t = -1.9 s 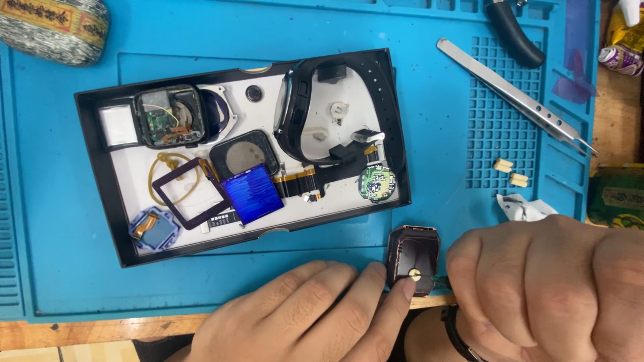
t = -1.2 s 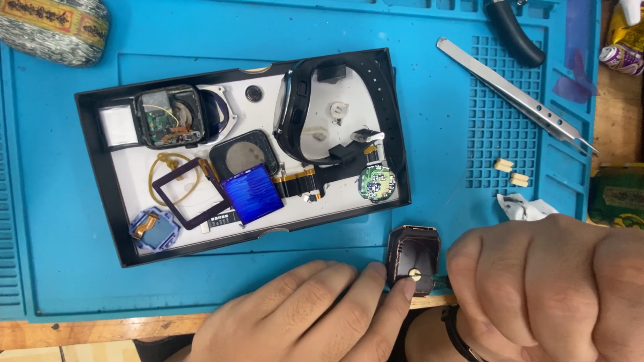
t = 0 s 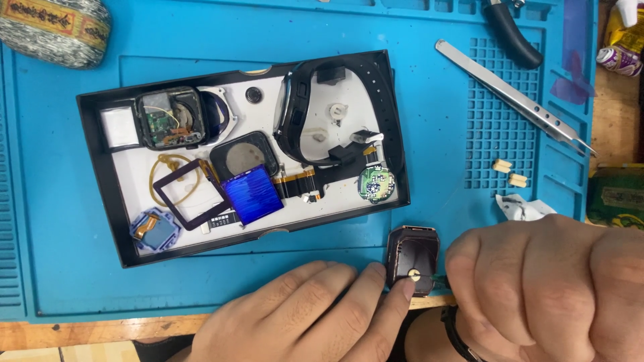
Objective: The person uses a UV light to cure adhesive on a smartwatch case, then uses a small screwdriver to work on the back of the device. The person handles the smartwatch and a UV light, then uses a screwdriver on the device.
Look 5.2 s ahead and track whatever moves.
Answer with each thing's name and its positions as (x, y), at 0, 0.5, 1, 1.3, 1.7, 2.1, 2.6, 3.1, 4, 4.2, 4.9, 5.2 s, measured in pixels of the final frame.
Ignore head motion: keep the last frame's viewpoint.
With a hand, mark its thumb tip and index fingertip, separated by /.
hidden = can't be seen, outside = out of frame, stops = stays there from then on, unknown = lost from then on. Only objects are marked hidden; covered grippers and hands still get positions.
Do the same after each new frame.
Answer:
small screwdriver with black and green handle: (444, 282) (444, 281) (444, 280) (444, 281) (445, 279) (444, 280) (445, 279) (445, 279) (444, 277) (444, 277) (455, 282) (457, 300)
left hand: (398, 310)/(409, 291) (396, 313)/(408, 290) (396, 313)/(408, 290) (396, 311)/(408, 292) (396, 311)/(408, 292) (396, 311)/(408, 291) (396, 309)/(409, 291) (397, 309)/(408, 290) (396, 308)/(409, 291) (393, 311)/(407, 291) (388, 314)/(407, 292) (385, 313)/(404, 289)
right hand: outside/(616, 352) outside/(613, 349) outside/(614, 351) outside/(612, 354) outside/(615, 350) (643, 316)/(614, 348) (643, 318)/(613, 346) outside/(616, 350) outside/(611, 345) (619, 340)/(611, 347) outside/(624, 354) outside

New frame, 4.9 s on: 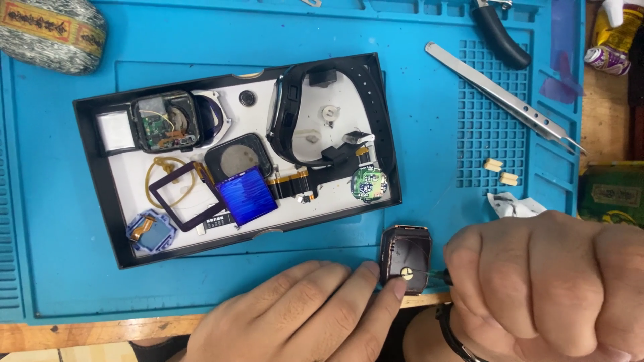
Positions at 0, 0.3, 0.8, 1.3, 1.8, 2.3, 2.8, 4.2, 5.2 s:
small screwdriver with black and green handle: (445, 277) (448, 294) (450, 293) (440, 286) stops
left hand: (382, 310)/(401, 288) (379, 309)/(397, 285) (378, 318)/(395, 284) stops
right hand: (609, 360)/(607, 343) (637, 345)/outside (617, 332)/outside (600, 327)/outside (604, 325)/outside (601, 319)/outside (600, 322)/outside (585, 323)/(590, 355) (592, 321)/(589, 357)

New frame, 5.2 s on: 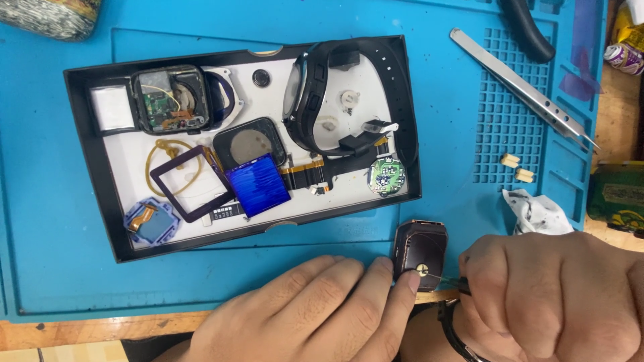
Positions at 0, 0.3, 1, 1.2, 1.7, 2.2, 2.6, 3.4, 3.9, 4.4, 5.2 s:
right hand: (638, 331)/outside outside (637, 330)/outside (634, 332)/outside (636, 330)/(625, 361) (632, 331)/(626, 359) (632, 333)/(626, 358) (632, 332)/(627, 360) (633, 336)/(628, 360) (630, 339)/(630, 355) outside

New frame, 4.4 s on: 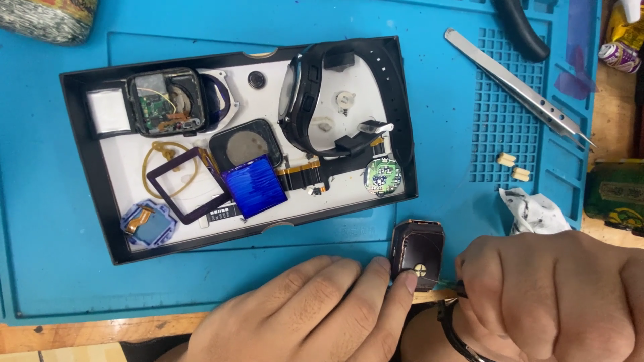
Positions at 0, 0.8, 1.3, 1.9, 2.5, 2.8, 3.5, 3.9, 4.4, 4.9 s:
right hand: (624, 336)/(626, 353) outside outside (637, 330)/(624, 361) (638, 329)/outside (643, 322)/outside (637, 328)/(621, 361) (641, 331)/outside (633, 331)/(617, 360) (632, 333)/(618, 360)

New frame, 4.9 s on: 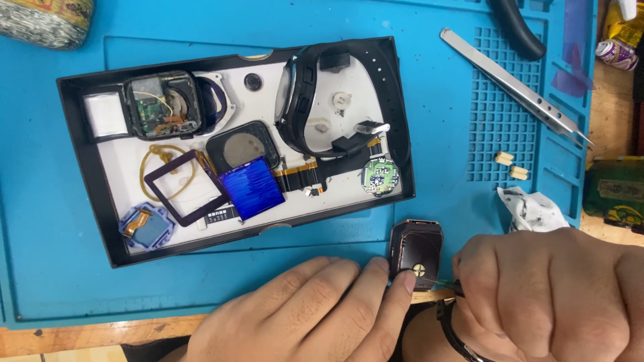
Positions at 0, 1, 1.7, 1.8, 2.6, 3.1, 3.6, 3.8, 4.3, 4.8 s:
small screwdriver with black and green handle: (454, 286) (466, 287) (459, 281) (459, 281) (458, 278) stops
right hand: (629, 332)/(617, 359) outside/(631, 359) (643, 334)/outside (643, 337)/outside (633, 331)/outside (641, 332)/outside outside outside (642, 323)/(619, 355) (628, 352)/(620, 360)

